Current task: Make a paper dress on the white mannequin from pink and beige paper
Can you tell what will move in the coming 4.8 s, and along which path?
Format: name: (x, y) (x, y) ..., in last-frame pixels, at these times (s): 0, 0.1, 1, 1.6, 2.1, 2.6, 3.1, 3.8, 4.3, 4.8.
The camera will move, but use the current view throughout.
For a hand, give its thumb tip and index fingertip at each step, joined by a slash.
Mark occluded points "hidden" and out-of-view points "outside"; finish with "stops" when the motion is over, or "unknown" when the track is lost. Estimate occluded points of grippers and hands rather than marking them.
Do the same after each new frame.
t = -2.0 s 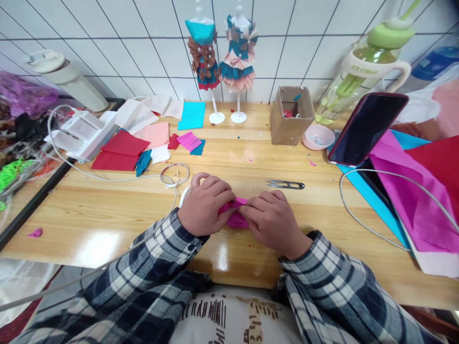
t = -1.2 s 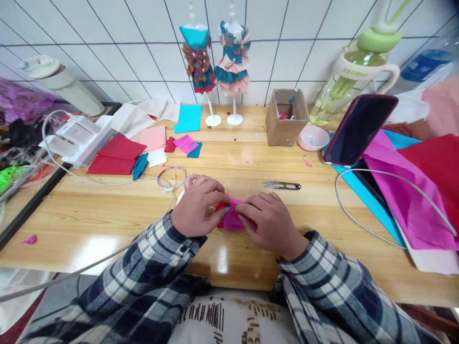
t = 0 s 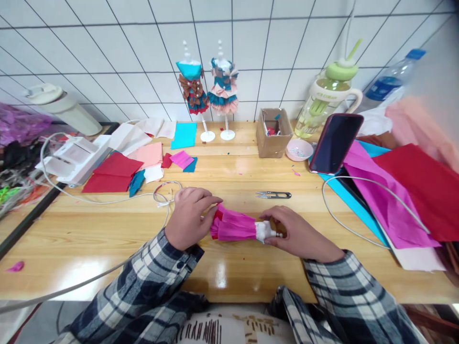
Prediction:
white mannequin with pink paper skirt: (234, 226) (232, 226) (240, 213) (239, 216) (239, 216) (241, 214) (238, 215) (241, 212) (238, 191) (245, 179)
left hand: (213, 208)/(222, 204) (203, 212)/(216, 205) (209, 214)/(210, 214) (231, 211)/(234, 208) (233, 211)/(234, 214) (234, 209)/(235, 210) (233, 211)/(235, 209) (230, 209)/(229, 210) (215, 202)/(213, 179) (222, 197)/(222, 196)
right hand: (268, 239)/(262, 219) (267, 244)/(259, 221) (270, 195)/(270, 201) (251, 222)/(249, 215) (253, 222)/(250, 221) (256, 218)/(254, 215) (248, 221)/(245, 215) (264, 208)/(261, 202) (266, 201)/(265, 198) (286, 146)/(282, 162)

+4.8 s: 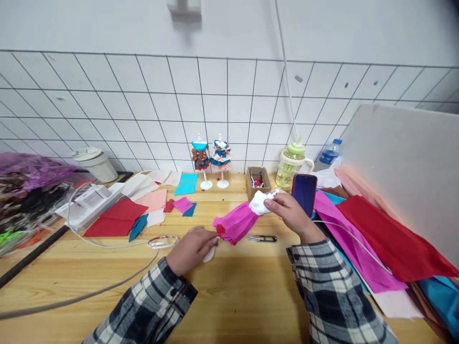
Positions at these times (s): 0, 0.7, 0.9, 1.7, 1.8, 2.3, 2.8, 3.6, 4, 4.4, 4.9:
white mannequin with pink paper skirt: (237, 223) (236, 215) (235, 215) (234, 216) (234, 216) (231, 212) (228, 242) (230, 264) stops
left hand: (218, 239)/(219, 239) (223, 237)/(224, 248) (224, 237)/(223, 250) (222, 237)/(222, 248) (222, 237)/(221, 248) (219, 236)/(220, 244) (210, 253)/(205, 256) (226, 261)/(223, 253) (225, 257)/(223, 258) (224, 257)/(221, 257) (226, 260)/(228, 254)
right hand: (262, 200)/(263, 210) (241, 218)/(236, 220) (239, 219)/(236, 222) (236, 216)/(234, 219) (237, 218)/(235, 222) (236, 216)/(232, 219) (235, 238)/(228, 226) (235, 260)/(235, 255) (234, 258)/(235, 254) (231, 264)/(231, 261) (232, 261)/(231, 262)

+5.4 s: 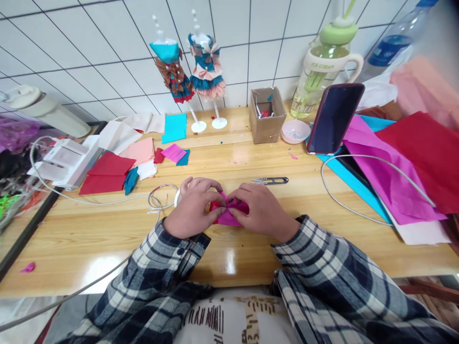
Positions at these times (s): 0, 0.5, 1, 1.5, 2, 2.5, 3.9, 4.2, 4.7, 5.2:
white mannequin with pink paper skirt: (228, 211) (228, 211) (227, 210) (229, 209) (227, 209) (230, 209) (224, 158) (229, 152) (230, 151) (235, 158)
left hand: (223, 207)/(225, 207) (223, 207)/(226, 200) (222, 205)/(223, 205) (221, 203)/(225, 185) (213, 194)/(217, 186) (188, 203)/(196, 199) (211, 183)/(216, 182) (210, 180)/(209, 183) (203, 178)/(204, 179) (201, 178)/(202, 177)
right hand: (233, 209)/(230, 204) (233, 208)/(231, 207) (231, 207)/(233, 207) (236, 206)/(237, 202) (239, 207)/(224, 207) (258, 230)/(251, 201) (231, 129)/(234, 103) (265, 111)/(283, 65) (271, 116)/(265, 111) (265, 124)/(262, 122)

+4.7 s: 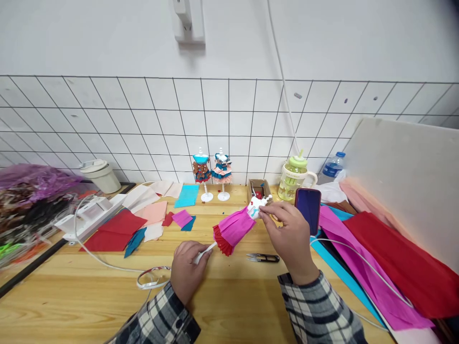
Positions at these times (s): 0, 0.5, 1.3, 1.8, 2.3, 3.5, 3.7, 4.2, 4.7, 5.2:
white mannequin with pink paper skirt: (235, 229) (238, 235) (220, 219) (216, 220) (221, 226) (231, 238) (233, 240) (234, 242) (229, 229) (218, 220)
left hand: (209, 249)/(209, 249) (208, 249)/(208, 247) (210, 246)/(212, 247) (213, 250)/(215, 258) (214, 254)/(217, 257) (223, 272)/(225, 285) (224, 274)/(222, 289) (224, 275)/(223, 291) (220, 269)/(223, 277) (214, 257)/(217, 265)
right hand: (263, 213)/(259, 209) (260, 215)/(258, 212) (282, 185)/(278, 180) (245, 205)/(242, 193) (235, 214)/(236, 201) (231, 221)/(230, 202) (233, 225)/(233, 199) (238, 219)/(239, 198) (250, 213)/(250, 195) (267, 199)/(266, 200)

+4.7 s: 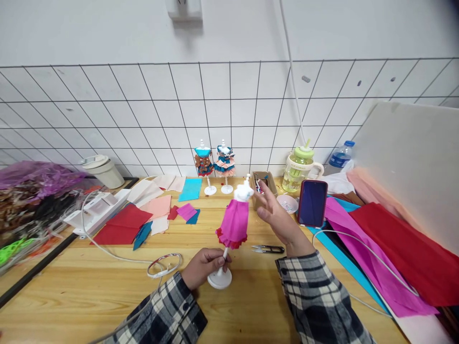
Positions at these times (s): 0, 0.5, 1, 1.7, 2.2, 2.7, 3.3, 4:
white mannequin with pink paper skirt: (235, 224) (223, 214) (218, 214) (230, 203) (226, 207) stops
small coil of wire: (165, 265) (165, 265) (165, 265) (165, 265) (165, 265) (168, 266) (203, 237) (203, 237)
dark teal paper scrap: (142, 235) (142, 235) (142, 235) (142, 235) (142, 235) (142, 235) (146, 229) (149, 228)
small pale paper scrap: (160, 225) (160, 225) (160, 225) (160, 225) (160, 225) (160, 225) (160, 225) (150, 235)
left hand: (227, 261)/(229, 268) (219, 250)/(222, 257) (225, 247)/(223, 246) (229, 223)/(232, 223) (214, 246)/(218, 229) outside (157, 239)/(160, 229) (139, 228)/(140, 225)
right hand: (255, 207)/(254, 188) (273, 193)/(271, 193) (270, 204)/(263, 188) (268, 255)/(263, 250) (258, 266)/(250, 260) (192, 281)/(171, 271) (207, 273)/(195, 263) (216, 272)/(205, 267)

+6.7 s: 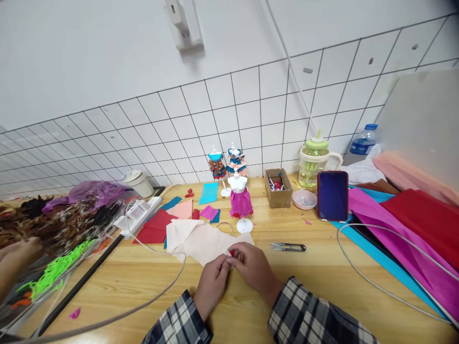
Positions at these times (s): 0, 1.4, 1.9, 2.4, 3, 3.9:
long beige paper sheet: (203, 243) (221, 279) (218, 285) (217, 284) (232, 283) (232, 270)
small coil of wire: (224, 228) (234, 243) (283, 221) stops
small red paper scrap: (234, 253) (188, 193) stops
left hand: (232, 258)/(235, 268) (173, 239)/(174, 240) (181, 236)/(174, 232) (169, 240)/(161, 237) (246, 279)/(253, 265) (225, 266)/(223, 268)
right hand: (231, 259)/(228, 252) (244, 260)/(239, 262) (293, 234)/(283, 233) (273, 302)/(274, 296) (285, 278)/(265, 261) (295, 246)/(295, 245)

